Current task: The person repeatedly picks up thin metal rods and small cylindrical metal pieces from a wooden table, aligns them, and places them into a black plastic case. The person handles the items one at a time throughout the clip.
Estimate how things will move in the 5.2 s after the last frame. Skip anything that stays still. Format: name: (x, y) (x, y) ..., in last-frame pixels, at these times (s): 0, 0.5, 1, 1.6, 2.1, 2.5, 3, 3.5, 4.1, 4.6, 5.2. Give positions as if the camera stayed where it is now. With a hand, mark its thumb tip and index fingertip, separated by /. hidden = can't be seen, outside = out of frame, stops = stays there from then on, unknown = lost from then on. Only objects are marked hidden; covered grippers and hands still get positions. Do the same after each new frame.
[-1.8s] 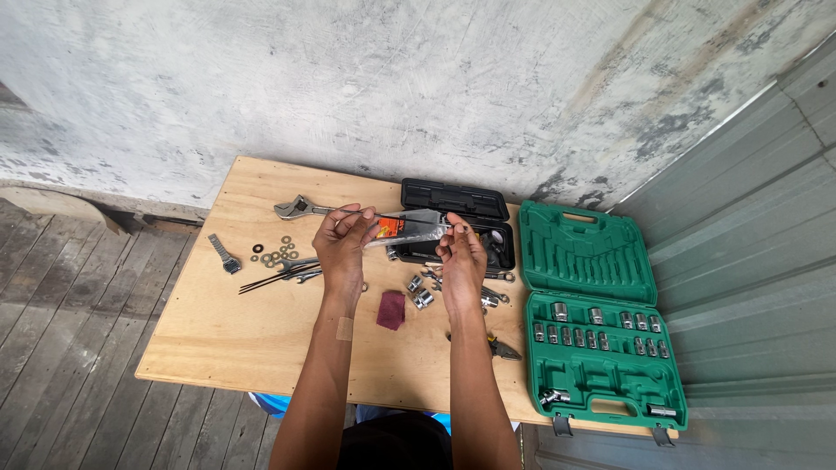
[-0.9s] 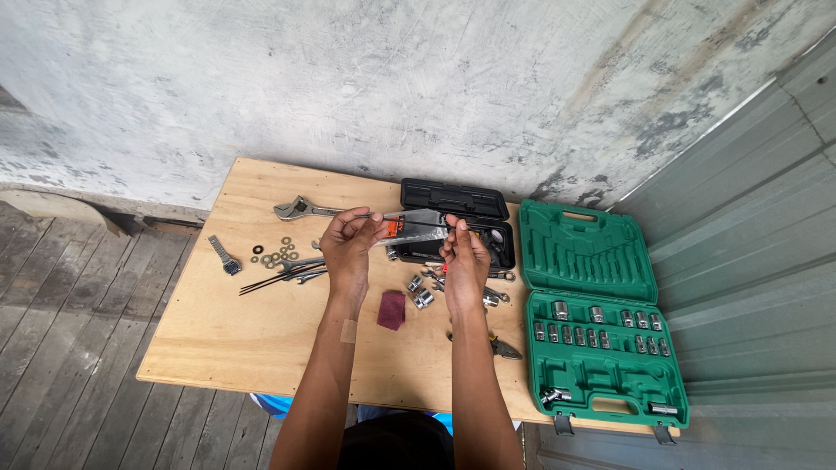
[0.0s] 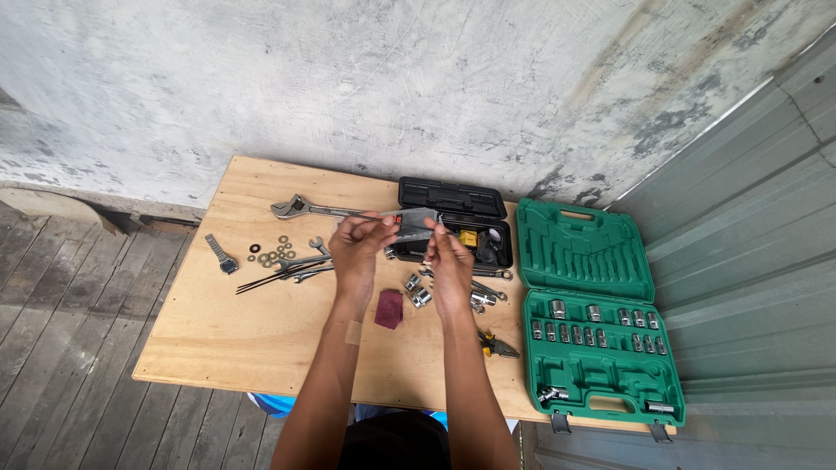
clear plastic bag of cable ties with orange label: (400, 226) (400, 226) (400, 226) (400, 226) (400, 226) (408, 229) (396, 236) (388, 234) stops
black cable tie: (406, 226) (411, 221) (384, 226) (410, 226) (431, 223) (474, 225) (485, 236) hidden hidden hidden hidden
left hand: (387, 221)/(379, 214) (371, 217)/(364, 210) (405, 231)/(400, 224) (368, 219)/(359, 214) (383, 213)/(389, 216) (429, 223)/(416, 202) (422, 259)/(427, 207) (419, 251)/(422, 203) (346, 244)/(338, 215) (256, 310)/(253, 292) (263, 305)/(264, 303)
right hand: (438, 228)/(425, 223) (466, 226)/(451, 217) (415, 230)/(405, 221) (463, 227)/(450, 221) (478, 225)/(484, 216) (522, 225)/(526, 220) (530, 240)/(535, 235) (447, 227)/(438, 228) (404, 225)/(401, 214) (311, 279)/(304, 272) (296, 291)/(293, 286)

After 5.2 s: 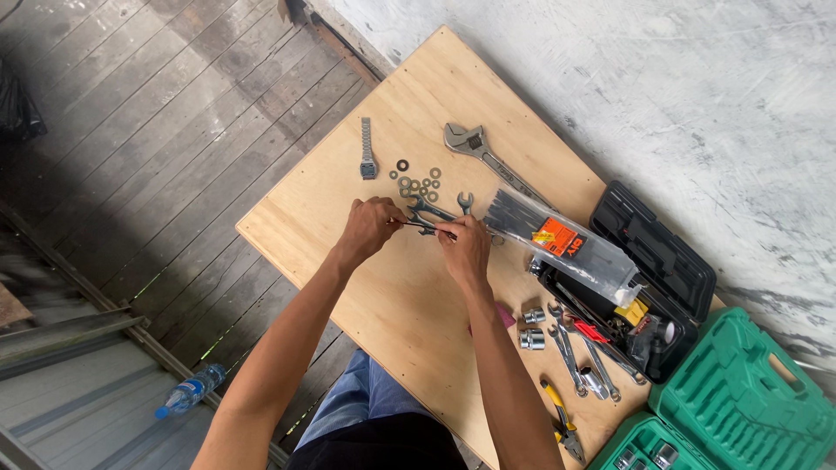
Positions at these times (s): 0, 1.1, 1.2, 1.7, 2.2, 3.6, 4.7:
black cable tie: (415, 225) (553, 246) (587, 257) (633, 300) (655, 336) (629, 308) (618, 302)
left hand: (400, 225)/(402, 224) (514, 214)/(509, 217) (546, 221)/(539, 230) (673, 329)/(656, 298) (628, 295)/(610, 268) (644, 317)/(637, 295) (640, 320)/(633, 300)
right hand: (437, 232)/(437, 225) (594, 270)/(583, 269) (638, 289)/(627, 286) (680, 339)/(662, 318) (720, 389)/(698, 364) (668, 341)/(653, 315) (647, 328)/(641, 299)

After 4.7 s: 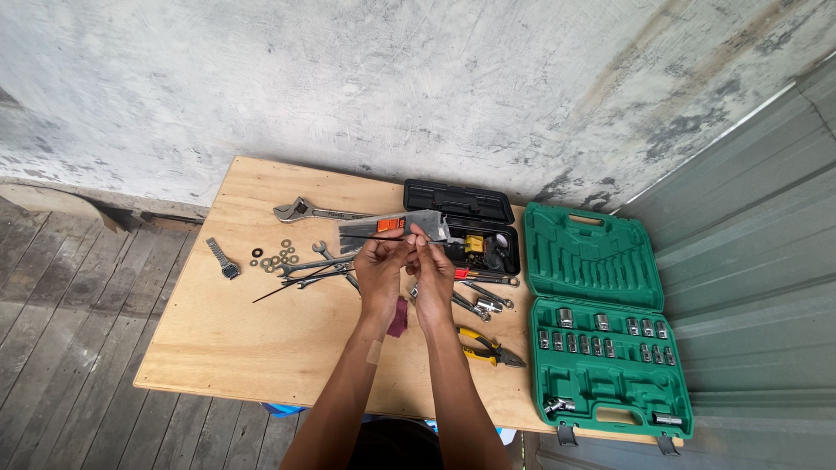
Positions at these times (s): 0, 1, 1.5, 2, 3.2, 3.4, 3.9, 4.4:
black cable tie: (396, 239) (405, 231) (376, 233) (439, 239) (452, 232) hidden hidden hidden
left hand: (409, 239)/(404, 232) (358, 224)/(351, 216) (398, 237)/(392, 230) (402, 231)/(395, 225) (424, 261)/(431, 201) (424, 259)/(432, 201) (378, 253)/(378, 209) (303, 304)/(303, 288)
right hand: (420, 240)/(411, 229) (458, 234)/(443, 226) (408, 243)/(402, 232) (487, 246)/(477, 242) (489, 230)/(479, 232) (452, 226)/(441, 237) (424, 225)/(419, 221) (357, 289)/(351, 275)

